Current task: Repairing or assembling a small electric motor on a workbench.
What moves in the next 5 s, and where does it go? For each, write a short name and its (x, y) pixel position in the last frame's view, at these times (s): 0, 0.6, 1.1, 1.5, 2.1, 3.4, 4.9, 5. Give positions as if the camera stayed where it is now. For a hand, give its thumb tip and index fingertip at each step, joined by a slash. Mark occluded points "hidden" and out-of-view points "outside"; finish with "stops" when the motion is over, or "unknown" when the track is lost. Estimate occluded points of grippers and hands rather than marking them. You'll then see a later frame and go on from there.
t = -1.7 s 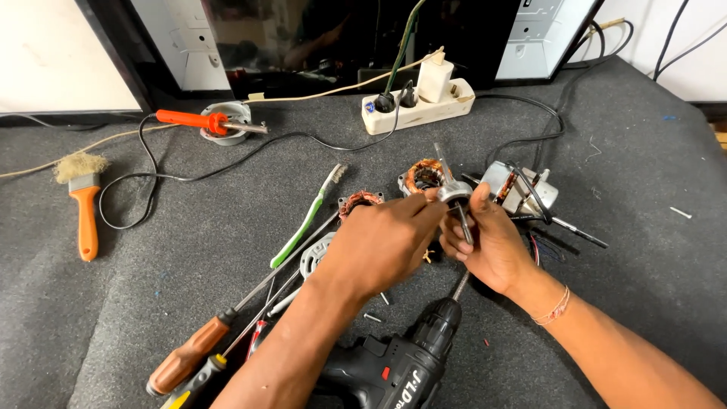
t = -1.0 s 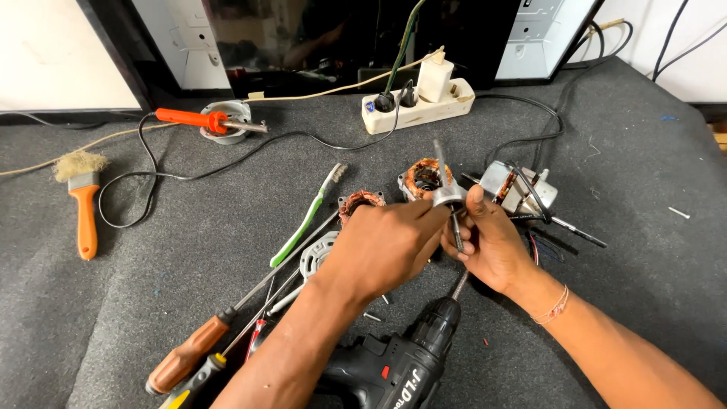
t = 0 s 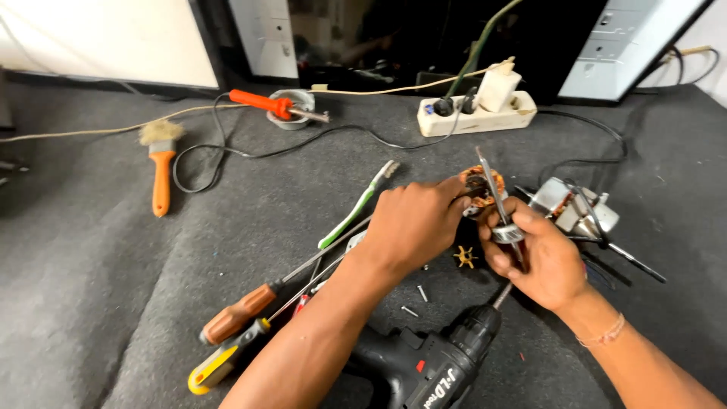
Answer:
metal rotor with shaft: (507, 232) (487, 239) (485, 245) (496, 250) (492, 249) (496, 239) (506, 231) (505, 229)
utility knife: (471, 191) (481, 203) (481, 207) (478, 198) (485, 198) (483, 189) (494, 220) (485, 197)
left hand: (460, 204)/(455, 200) (470, 209)/(456, 218) (464, 215)/(452, 205) (462, 201)/(455, 197) (473, 203)/(466, 197) (466, 201)/(465, 193) (479, 225)/(484, 222) (473, 207)/(473, 202)
right hand: (523, 213)/(495, 220) (498, 229)/(477, 204) (492, 229)/(472, 220) (494, 229)/(483, 229) (499, 215)/(479, 233) (494, 252)/(478, 212) (483, 247)/(491, 183) (481, 247)/(490, 183)

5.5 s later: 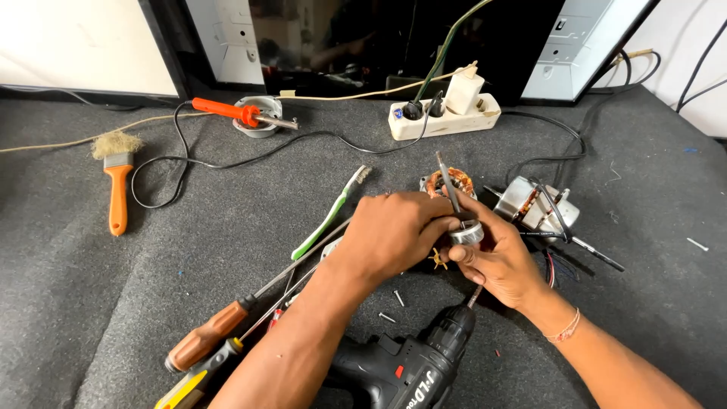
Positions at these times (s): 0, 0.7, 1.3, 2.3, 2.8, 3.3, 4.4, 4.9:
utility knife: (452, 197) (448, 192) (449, 195) (434, 180) (448, 207) (448, 202) (462, 218) (456, 199)
left hand: (444, 222)/(447, 217) (434, 203)/(435, 194) (438, 203)/(432, 205) (416, 192)/(412, 191) (438, 214)/(430, 214) (430, 209)/(433, 203) (444, 219)/(447, 218) (437, 206)/(437, 201)
right hand: (452, 254)/(455, 195) (454, 246)/(456, 191) (451, 246)/(454, 191) (442, 253)/(443, 205) (449, 246)/(444, 203) (449, 247)/(444, 205) (480, 237)/(456, 196) (493, 229)/(460, 188)

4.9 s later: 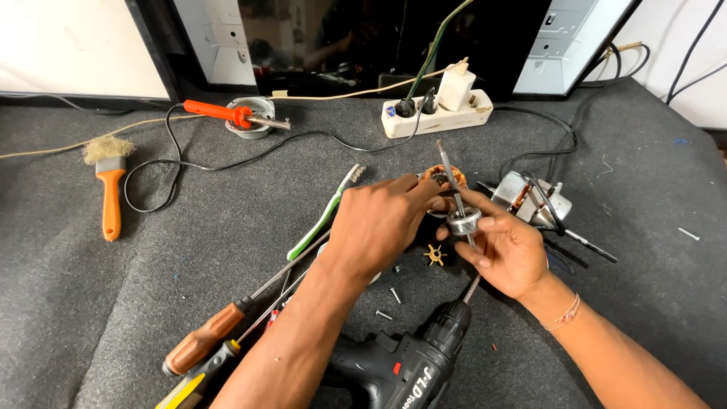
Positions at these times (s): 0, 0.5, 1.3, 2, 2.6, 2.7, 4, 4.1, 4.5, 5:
metal rotor with shaft: (463, 222) (461, 221) (458, 219) (459, 217) (461, 217) (461, 218) (501, 232) (503, 234) (486, 233) (488, 239)
utility knife: (448, 192) (453, 210) hidden hidden (450, 205) (440, 180) (384, 148) (383, 149) (369, 150) (369, 165)
left hand: (428, 200)/(429, 195) (438, 211)/(430, 214) (438, 205)/(435, 214) (439, 207)/(441, 206) (433, 208)/(438, 201) (421, 194)/(427, 185) (381, 159)/(374, 164) (379, 159)/(374, 165) (373, 163)/(360, 160) (383, 171)/(363, 174)
right hand: (485, 221)/(451, 182) (481, 229)/(449, 183) (453, 240)/(459, 181) (454, 236)/(460, 182) (450, 237)/(458, 187) (446, 236)/(453, 182) (506, 199)/(495, 209) (517, 189)/(504, 212) (468, 230)/(473, 243) (463, 213)/(485, 225)

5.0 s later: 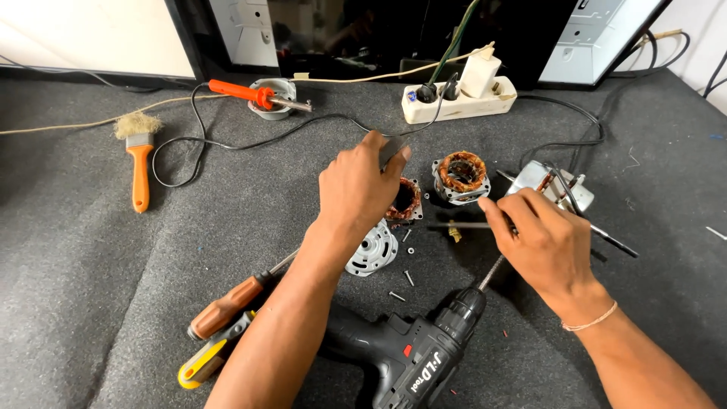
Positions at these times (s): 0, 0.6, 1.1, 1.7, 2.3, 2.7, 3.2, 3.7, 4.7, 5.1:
metal rotor with shaft: (509, 227) (492, 231) (505, 221) stops
silver motor end cover with post: (371, 249) (371, 249) (371, 249) (368, 260) (486, 229) (518, 198) (516, 196) (510, 202) stops
utility knife: (391, 149) (389, 166) hidden hidden (455, 229) (468, 211) (439, 207) (475, 204) hidden hidden
left hand: (405, 155)/(384, 158) (405, 172)/(380, 177) (401, 188)/(361, 185) (411, 242)/(355, 230) (486, 273)/(466, 239) (498, 245)/(476, 204) (466, 200)/(456, 207) (461, 208)/(463, 193) (449, 209)/(452, 196) (448, 216)/(454, 199)
right hand: (484, 200)/(507, 214) (472, 218)/(484, 223) (444, 244)/(451, 250) (441, 244)/(449, 248) (536, 188)/(478, 243) (558, 175)/(504, 158) (543, 183)/(506, 158) (537, 190)/(498, 167) (520, 219)/(490, 173) (509, 227)/(492, 182)

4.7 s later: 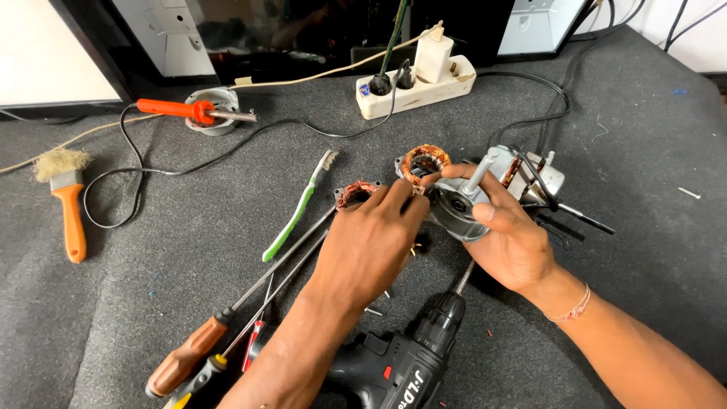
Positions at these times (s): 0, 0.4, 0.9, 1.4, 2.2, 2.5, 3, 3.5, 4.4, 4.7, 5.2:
silver motor end cover with post: (460, 208) (459, 211) (454, 208) (518, 183) (478, 240) (470, 281) (509, 196) (516, 186) (539, 197) (504, 190) (482, 191)
utility knife: hidden hidden hidden (366, 152) (405, 176) (411, 190) (395, 175) (410, 191) (407, 190) (376, 177) hidden
left hand: (407, 214)/(408, 200) (408, 221)/(412, 203) (422, 238)/(421, 236) (364, 166)/(358, 155) (401, 191)/(398, 172) (439, 217)/(428, 215) (416, 188)/(407, 207) (424, 197)/(436, 234) (424, 203)/(420, 233) (402, 174)/(390, 196) (402, 203)/(401, 172)
right hand: (480, 220)/(445, 170) (470, 230)/(447, 181) (475, 224)/(450, 177) (558, 147)/(503, 143) (510, 182)/(437, 208) (489, 223)/(425, 262) (580, 186)/(468, 142) (595, 138)/(479, 166) (627, 205)/(483, 147) (545, 225)/(478, 140) (562, 165)/(452, 165)

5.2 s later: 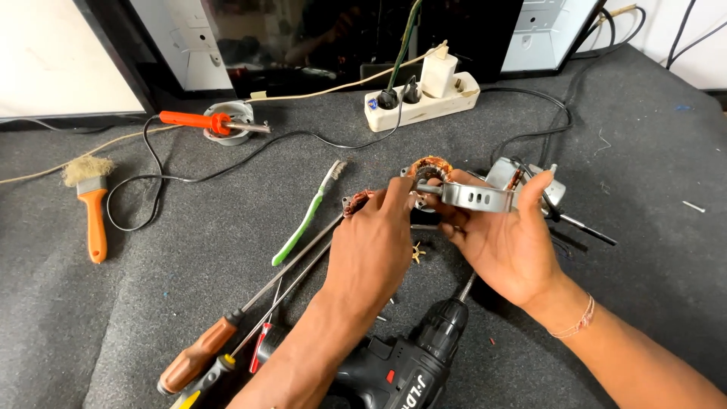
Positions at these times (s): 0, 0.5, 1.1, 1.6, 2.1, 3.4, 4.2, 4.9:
silver motor end cover with post: (478, 198) (463, 208) (449, 217) (448, 215) (448, 217) (452, 216) stops
utility knife: hidden hidden (408, 179) (408, 176) (418, 188) (412, 184) (423, 190) (425, 195)
left hand: (404, 208)/(404, 180) (400, 209)/(399, 195) (395, 204)/(389, 197) (397, 202)/(386, 195) (397, 206)/(392, 200) (397, 204)/(396, 195) (393, 219)/(405, 207) (393, 222)/(406, 205)
right hand: (552, 174)/(451, 174) (515, 208)/(444, 181) (485, 236)/(437, 186) (486, 233)/(436, 183) (481, 235)/(435, 184) (468, 243)/(438, 173) (464, 255)/(441, 175) (480, 249)/(444, 175)

